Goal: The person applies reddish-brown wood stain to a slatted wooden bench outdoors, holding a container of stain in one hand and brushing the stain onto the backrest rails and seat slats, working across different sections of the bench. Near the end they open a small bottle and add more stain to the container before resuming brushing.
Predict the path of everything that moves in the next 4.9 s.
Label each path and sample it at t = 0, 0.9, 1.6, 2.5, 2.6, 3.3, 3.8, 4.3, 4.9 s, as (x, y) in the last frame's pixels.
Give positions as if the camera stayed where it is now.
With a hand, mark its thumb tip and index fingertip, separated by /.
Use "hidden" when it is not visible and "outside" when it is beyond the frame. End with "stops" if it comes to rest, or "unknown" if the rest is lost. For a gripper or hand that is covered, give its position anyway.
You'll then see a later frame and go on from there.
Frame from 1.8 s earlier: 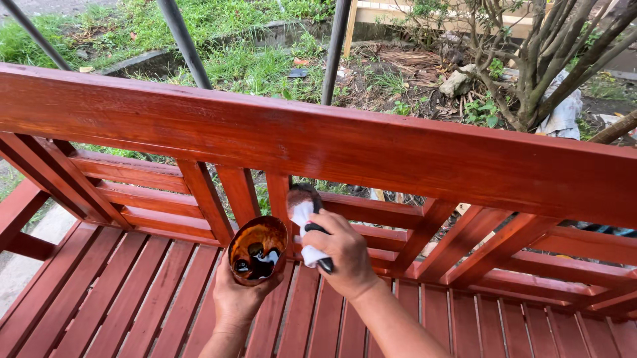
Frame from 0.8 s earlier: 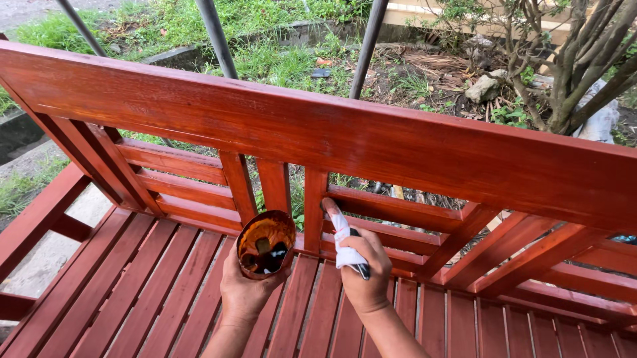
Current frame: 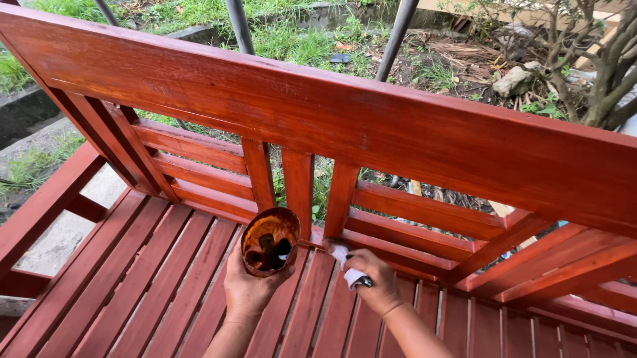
round stain container: (270, 242) (357, 246) (508, 314) (459, 287) (455, 284) (452, 285) (450, 287) (444, 287) (434, 280)
paintbrush wrapped in white cloth: (348, 265) (554, 318) (565, 349) (607, 299) (564, 305) outside (576, 308) (511, 318) (482, 306)
left hand: (291, 265)/(253, 235) (377, 278)/(342, 236) (515, 350)/(487, 276) (483, 323)/(447, 273) (477, 324)/(443, 270) (474, 323)/(438, 273) (472, 326)/(437, 275) (463, 325)/(433, 277) (454, 318)/(420, 269)
right hand: (349, 271)/(346, 264) (547, 329)/(564, 329) outside/(568, 357) (609, 312)/(619, 307) (568, 319)/(572, 313) outside (580, 327)/(583, 316) (516, 332)/(515, 326) (472, 305)/(481, 302)

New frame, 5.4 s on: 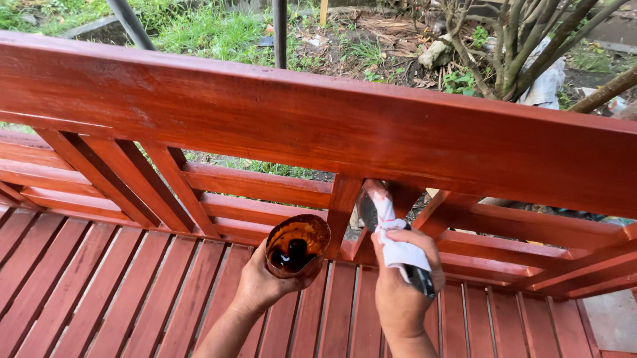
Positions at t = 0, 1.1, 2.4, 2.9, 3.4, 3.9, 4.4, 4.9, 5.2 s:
round stain container: (297, 247) (290, 242) (320, 258) (309, 247) (313, 242) (308, 247) (310, 251) (326, 249) (325, 244)
paintbrush wrapped in white cloth: (392, 234) (382, 235) (393, 278) (389, 272) (441, 270) (396, 271) (374, 287) (458, 236) (474, 240)
left hand: (310, 278)/(291, 238) (299, 274)/(286, 231) (326, 296)/(315, 245) (317, 285)/(306, 237) (325, 278)/(310, 230) (317, 285)/(304, 236) (320, 289)/(303, 241) (337, 284)/(322, 235) (333, 282)/(322, 230)
right hand: (377, 242)/(392, 241) (358, 237)/(371, 237) (384, 277)/(391, 276) (384, 278)/(386, 271) (424, 275)/(434, 273) (396, 299)/(392, 294) (378, 306)/(374, 297) (467, 257)/(458, 245) (463, 242)/(474, 239)

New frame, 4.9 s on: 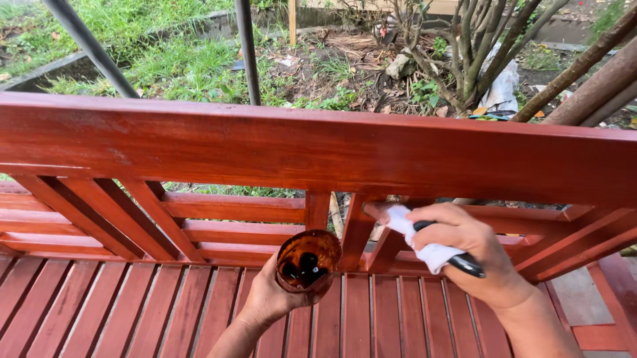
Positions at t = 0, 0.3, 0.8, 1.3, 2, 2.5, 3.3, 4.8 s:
round stain container: (308, 263) (305, 258) (293, 259) (270, 264) (265, 262) (306, 258) (324, 265) (319, 257)
paintbrush wrapped in white cloth: (420, 237) (433, 239) (414, 240) (334, 245) (340, 257) (449, 239) (354, 239) (367, 224)
left hand: (320, 295)/(303, 250) (315, 293)/(302, 245) (303, 292)/(291, 249) (282, 301)/(266, 255) (277, 300)/(259, 251) (314, 296)/(297, 246) (346, 300)/(325, 246) (337, 294)/(314, 240)
right hand: (431, 255)/(421, 245) (424, 242)/(431, 238) (404, 247)/(413, 243) (333, 272)/(330, 269) (338, 282)/(337, 277) (435, 242)/(447, 242) (351, 261)/(350, 254) (358, 243)/(362, 240)

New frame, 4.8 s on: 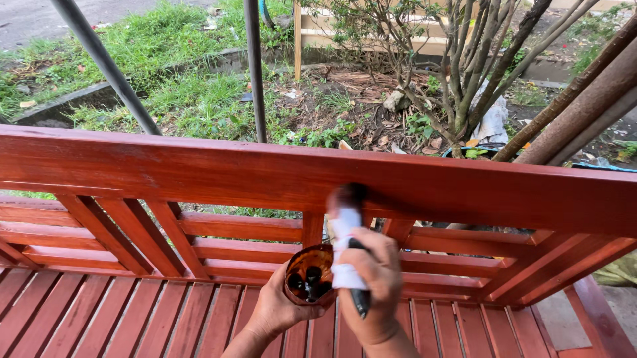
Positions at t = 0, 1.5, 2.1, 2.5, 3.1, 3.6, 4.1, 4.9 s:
round stain container: (311, 275) (374, 299) (366, 302) (387, 308) (376, 319) (362, 322) (378, 321) (358, 320)
paintbrush wrapped in white cloth: (348, 244) (412, 313) (459, 299) (497, 283) (505, 289) (424, 292) (552, 309) (469, 306)
left hand: (325, 310)/(307, 260) (380, 335)/(367, 276) (370, 337)/(359, 281) (389, 345)/(373, 287) (387, 355)/(364, 302) (374, 354)/(349, 307) outside/(364, 304) (369, 357)/(347, 306)
right hand: (341, 260)/(343, 257) (409, 328)/(411, 322) (455, 315)/(476, 314) (489, 289)/(512, 294) (489, 292)/(506, 296) (418, 309)/(425, 308) (538, 311)/(550, 319) (459, 318)/(470, 316)

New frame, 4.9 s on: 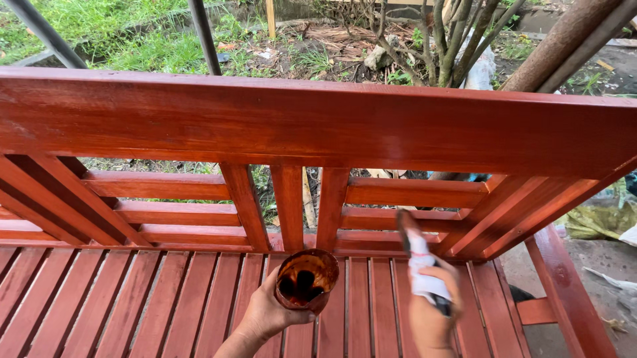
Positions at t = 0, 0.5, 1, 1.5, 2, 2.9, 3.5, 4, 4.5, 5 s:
round stain container: (307, 280) (306, 278) (297, 278) (310, 278) (292, 276) (314, 271) (292, 276) (306, 276) (294, 275) (305, 271)
paintbrush wrapped in white cloth: (422, 261) (415, 258) (367, 258) (486, 267) (348, 272) (452, 276) (348, 277) (469, 285) (357, 278) (431, 276)
left hand: (314, 317)/(298, 267) (312, 313)/(297, 266) (306, 312)/(287, 266) (319, 314)/(302, 267) (303, 312)/(285, 266) (325, 305)/(308, 259) (304, 311)/(288, 265) (317, 310)/(298, 266) (305, 309)/(287, 265) (316, 306)/(298, 261)
right hand: (412, 273)/(422, 270) (404, 271)/(409, 263) (360, 271)/(366, 268) (472, 269)/(485, 274) (344, 285)/(344, 281) (445, 278)/(459, 279) (344, 289)/(344, 287) (456, 286)/(467, 285) (354, 289)/(355, 282) (428, 279)/(437, 277)

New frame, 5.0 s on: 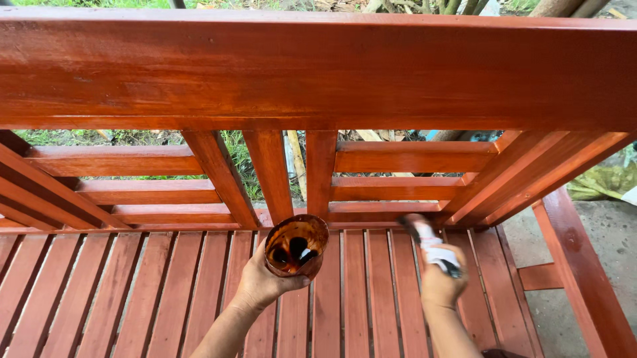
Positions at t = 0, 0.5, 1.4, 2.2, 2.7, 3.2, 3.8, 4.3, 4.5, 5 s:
paintbrush wrapped in white cloth: (431, 245) (440, 249) (416, 249) (438, 244) (424, 239) (437, 230) (367, 238) (430, 232) (434, 230) (470, 258)
right hand: (428, 248)/(437, 245) (439, 250)/(453, 252) (417, 250)/(430, 251) (436, 242)/(449, 244) (412, 241)/(426, 238) (439, 243)/(435, 231) (366, 259)/(364, 251) (426, 248)/(425, 239) (436, 248)/(432, 238) (473, 253)/(477, 256)

